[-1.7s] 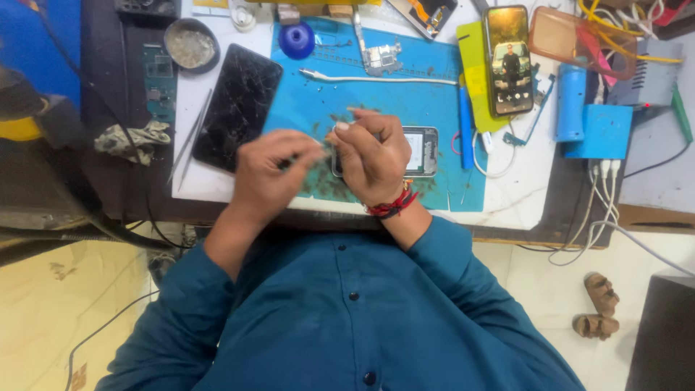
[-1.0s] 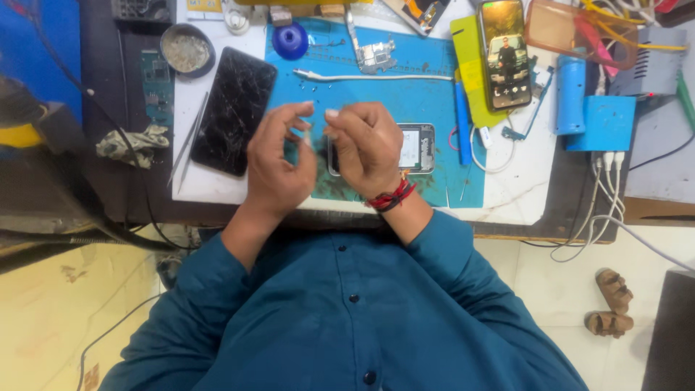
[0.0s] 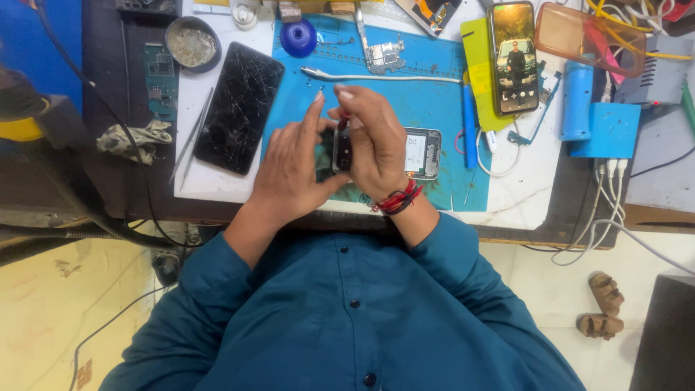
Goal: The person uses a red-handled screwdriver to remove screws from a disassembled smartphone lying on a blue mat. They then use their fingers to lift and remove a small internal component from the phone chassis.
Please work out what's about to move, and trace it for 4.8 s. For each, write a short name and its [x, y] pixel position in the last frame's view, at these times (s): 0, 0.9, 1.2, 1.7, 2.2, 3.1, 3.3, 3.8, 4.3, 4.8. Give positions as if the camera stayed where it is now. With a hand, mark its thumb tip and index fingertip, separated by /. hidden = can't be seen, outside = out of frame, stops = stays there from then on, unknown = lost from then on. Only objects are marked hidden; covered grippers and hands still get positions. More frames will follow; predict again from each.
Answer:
red-handled screwdriver: [343, 117] [376, 124] [379, 123] [374, 126] [397, 125] [378, 133] [405, 127] [388, 141] [382, 141] [376, 141]
left hand: [346, 182]/[317, 96] [332, 150]/[331, 142] [337, 152]/[335, 138] [335, 158]/[319, 147] [332, 157]/[323, 137] [331, 160]/[316, 144] [325, 152]/[315, 134] [314, 139]/[313, 123] [317, 139]/[315, 128] [327, 146]/[323, 134]
right hand: [345, 121]/[341, 94] [391, 125]/[414, 99] [386, 125]/[407, 97] [385, 126]/[406, 96] [413, 123]/[437, 99] [397, 130]/[420, 105] [417, 129]/[446, 104] [395, 144]/[409, 126] [367, 154]/[366, 147] [369, 145]/[370, 134]

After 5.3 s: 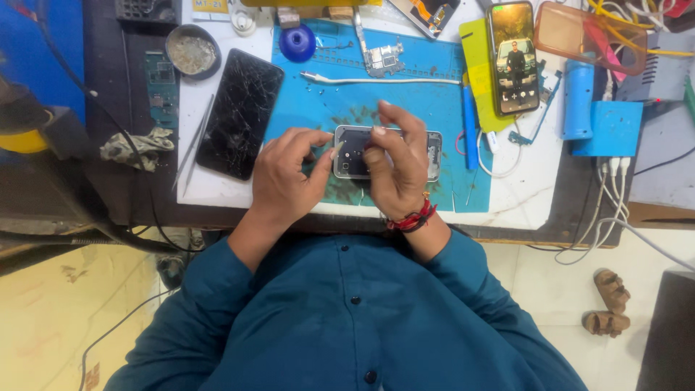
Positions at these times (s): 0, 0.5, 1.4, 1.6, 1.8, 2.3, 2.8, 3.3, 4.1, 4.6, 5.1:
red-handled screwdriver: [370, 144] hidden hidden [379, 131] [382, 131] [403, 148] [391, 165] [379, 174] [363, 169] [365, 160] [369, 158]
left hand: [332, 154]/[328, 139] [332, 155]/[327, 135] [335, 156]/[330, 136] [338, 161]/[333, 139] [344, 168]/[338, 144] [336, 155]/[335, 147] [334, 154]/[336, 145] [336, 154]/[337, 146] [302, 124]/[307, 77] [355, 176]/[349, 106] [356, 173]/[344, 106]
right hand: [377, 144]/[374, 130] [373, 150]/[370, 135] [380, 143]/[377, 124] [381, 137]/[387, 113] [383, 138]/[400, 109] [412, 154]/[438, 130] [397, 170]/[415, 152] [376, 176]/[393, 171] [369, 178]/[370, 174] [369, 169]/[371, 156] [378, 161]/[372, 148]

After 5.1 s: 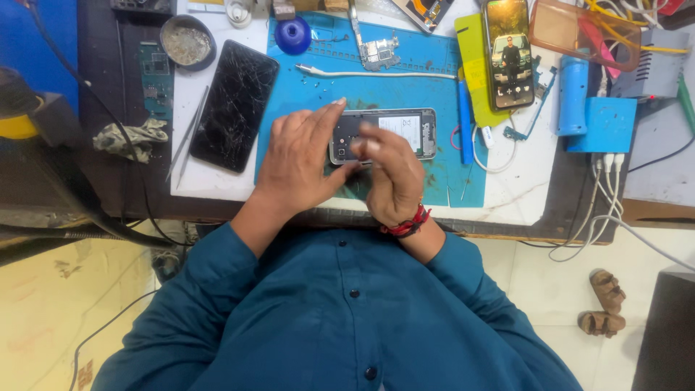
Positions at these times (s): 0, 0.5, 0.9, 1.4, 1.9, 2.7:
red-handled screwdriver: [364, 152] [368, 151] [367, 149] [390, 133] [372, 131] hidden
left hand: [352, 168]/[340, 100] [354, 171]/[341, 101] [355, 170]/[341, 102] [348, 162]/[347, 142] [329, 137]/[332, 122] [302, 102]/[321, 59]
right hand: [374, 155]/[367, 142] [376, 156]/[375, 140] [373, 154]/[373, 134] [406, 136]/[435, 106] [376, 137]/[395, 112] [351, 138]/[353, 122]

